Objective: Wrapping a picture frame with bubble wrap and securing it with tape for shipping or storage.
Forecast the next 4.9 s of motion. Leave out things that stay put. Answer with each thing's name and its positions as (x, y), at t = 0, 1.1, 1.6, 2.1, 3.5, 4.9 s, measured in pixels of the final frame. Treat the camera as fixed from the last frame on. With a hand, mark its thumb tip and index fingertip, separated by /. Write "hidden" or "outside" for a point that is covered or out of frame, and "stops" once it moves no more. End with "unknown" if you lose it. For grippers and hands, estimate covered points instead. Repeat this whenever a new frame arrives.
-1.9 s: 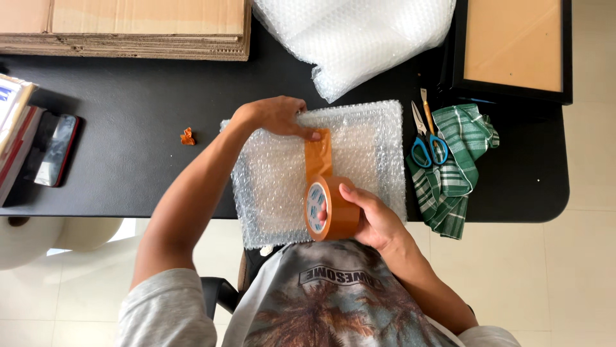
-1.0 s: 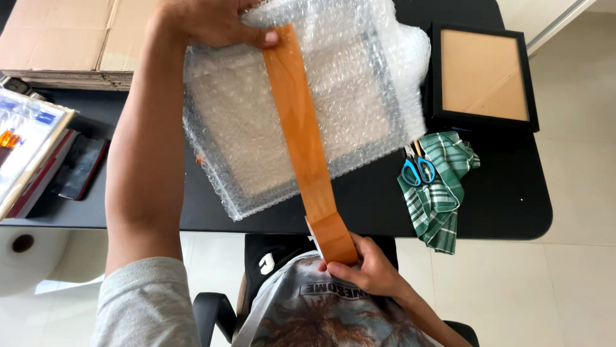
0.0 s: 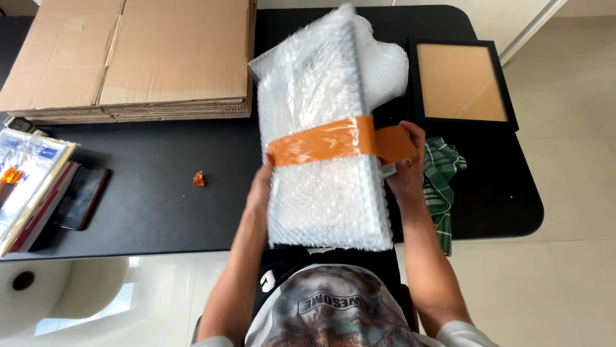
bubble-wrapped picture frame: (321, 140) (293, 121) (329, 110) (349, 76) (365, 56) (318, 167)
roll of orange packing tape: (395, 147) (334, 152) hidden hidden (331, 151) (288, 181)
left hand: (278, 148)/(291, 152) (279, 141)/(305, 144) (290, 128)/(327, 119) (342, 175)/(334, 137) (336, 183)/(326, 172) (270, 180)/(272, 182)
right hand: (407, 160)/(401, 124) (341, 188)/(394, 153) (331, 179)/(365, 164) (394, 111)/(412, 96) (409, 87)/(401, 93) (334, 202)/(345, 198)

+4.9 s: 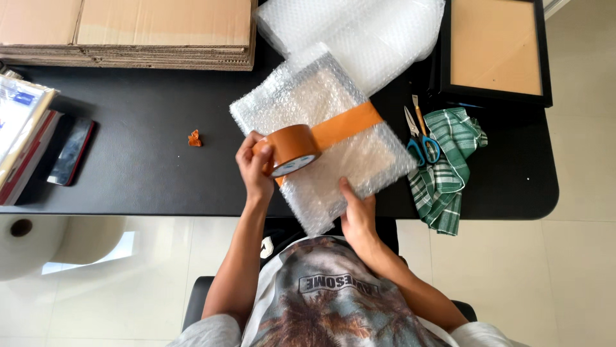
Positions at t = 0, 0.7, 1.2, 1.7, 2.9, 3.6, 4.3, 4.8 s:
bubble-wrapped picture frame: (322, 135) (292, 146) (300, 135) stops
roll of orange packing tape: (289, 150) (285, 170) (320, 157) (322, 154) (312, 98) (314, 98) stops
blue-handled scissors: (420, 141) (420, 141) (420, 141) (420, 141) (420, 141) (414, 140) (361, 156) (329, 138)
left hand: (269, 148)/(270, 150) (268, 186)/(272, 183) (305, 170)/(310, 164) (292, 174)/(294, 147) (310, 111)/(297, 90) (316, 117)/(308, 98) (320, 122)/(311, 101) (320, 123)/(313, 102)
right hand: (337, 176)/(349, 171) (334, 159)/(341, 146) (325, 166)/(323, 114) (310, 153)/(313, 122) (317, 84)/(315, 69) (415, 157)/(426, 142) (364, 180)/(359, 144) (331, 166)/(330, 134)

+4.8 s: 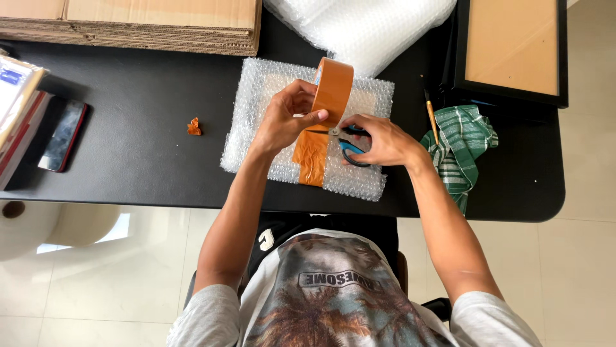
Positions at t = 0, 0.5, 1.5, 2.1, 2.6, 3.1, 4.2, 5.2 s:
roll of orange packing tape: (331, 92) (319, 79) (369, 129) (408, 118) (425, 101) (418, 99) (411, 104) (411, 104)
blue-handled scissors: (342, 135) (341, 135) (403, 134) (403, 134) (403, 134) (403, 134) (389, 144) (419, 103)
left hand: (332, 117)/(325, 95) (318, 102)/(311, 80) (344, 114)/(353, 114) (321, 157)/(316, 157) (320, 161)/(326, 128) (337, 153)/(314, 119) (306, 154)/(303, 144) (237, 128)/(241, 122)
right hand: (339, 162)/(339, 128) (349, 147)/(339, 130) (405, 126)/(400, 91) (435, 113)/(420, 112) (454, 104)/(446, 109) (438, 103)/(433, 115) (379, 141)/(384, 133) (290, 162)/(289, 150)

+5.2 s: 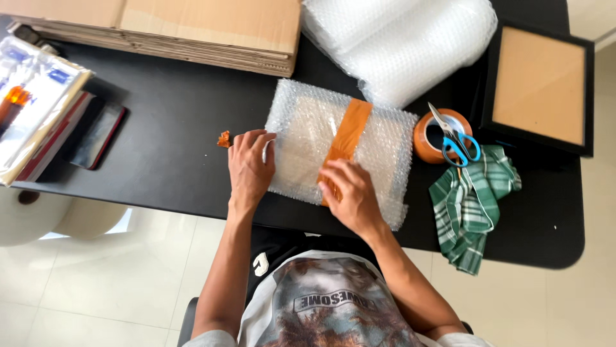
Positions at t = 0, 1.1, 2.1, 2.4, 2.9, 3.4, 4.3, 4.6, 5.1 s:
bubble-wrapped picture frame: (337, 152) (337, 152) (247, 164) (245, 161) (241, 164) (233, 154) (203, 137) stops
crumpled orange tape scrap: (224, 140) hidden (342, 155) (338, 150) (336, 122) (312, 146) (299, 173) (293, 183) hidden
left hand: (270, 145)/(275, 139) (318, 167)/(316, 155) (170, 157)/(165, 160) (167, 152)/(171, 164) (163, 158)/(168, 167) (152, 146)/(157, 151) (258, 171)/(255, 166) (285, 176)/(285, 170) (384, 208)/(384, 198)
right hand: (319, 183)/(318, 172) (387, 163)/(384, 169) (318, 153)/(331, 162) (314, 152)/(334, 135) (330, 128)/(335, 124) (285, 153)/(302, 144) (260, 169)/(257, 164) (282, 188)/(286, 165) (386, 197)/(378, 212)

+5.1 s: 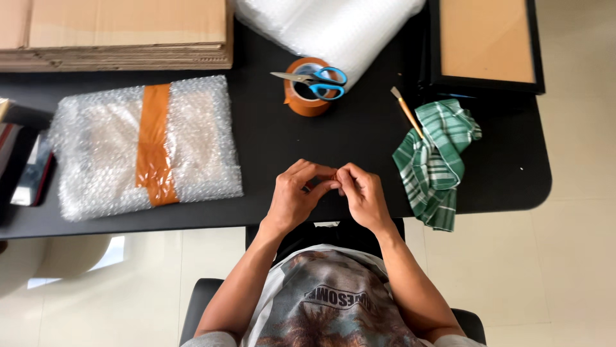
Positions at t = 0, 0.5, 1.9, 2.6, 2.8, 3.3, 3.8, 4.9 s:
crumpled orange tape scrap: hidden hidden (329, 187) (354, 147) (361, 136) (379, 108) stops
left hand: (340, 183)/(338, 172) (364, 185)/(358, 192) (333, 194)/(327, 182) (327, 182)/(323, 202) (321, 183)/(319, 199) (309, 187)/(308, 183) (235, 201)/(233, 175) (186, 201)/(183, 192)
right hand: (342, 171)/(338, 188) (367, 185)/(370, 185) (333, 173)/(326, 202) (346, 154)/(344, 164) (362, 134)/(358, 122) (361, 128)/(364, 118) (233, 123)/(232, 105) (211, 109)/(223, 95)

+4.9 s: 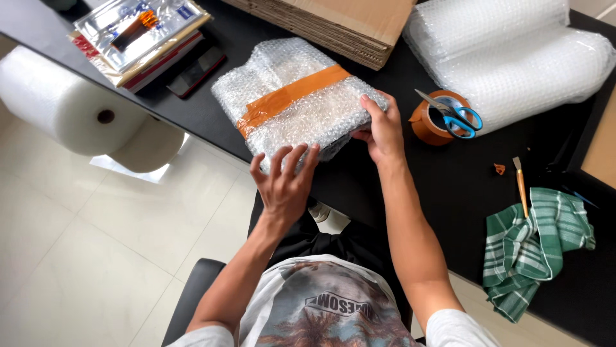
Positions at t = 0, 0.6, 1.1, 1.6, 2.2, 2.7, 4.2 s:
roll of orange packing tape: (440, 118) (440, 118) (440, 118) (440, 118) (440, 118) (440, 118) (443, 130)
blue-handled scissors: (452, 115) (452, 115) (452, 115) (452, 115) (444, 110) (478, 174) (479, 209)
left hand: (312, 156)/(317, 147) (290, 153)/(299, 143) (301, 143)/(304, 133) (308, 144)/(312, 147) (326, 163)/(325, 160) (404, 144)/(397, 133) (419, 137)/(422, 116)
right hand: (365, 96)/(375, 90) (318, 140)/(320, 118) (313, 133)/(316, 129) (317, 141)/(322, 140) (433, 141)/(444, 105) (472, 180)/(486, 186) (444, 140)/(455, 133)

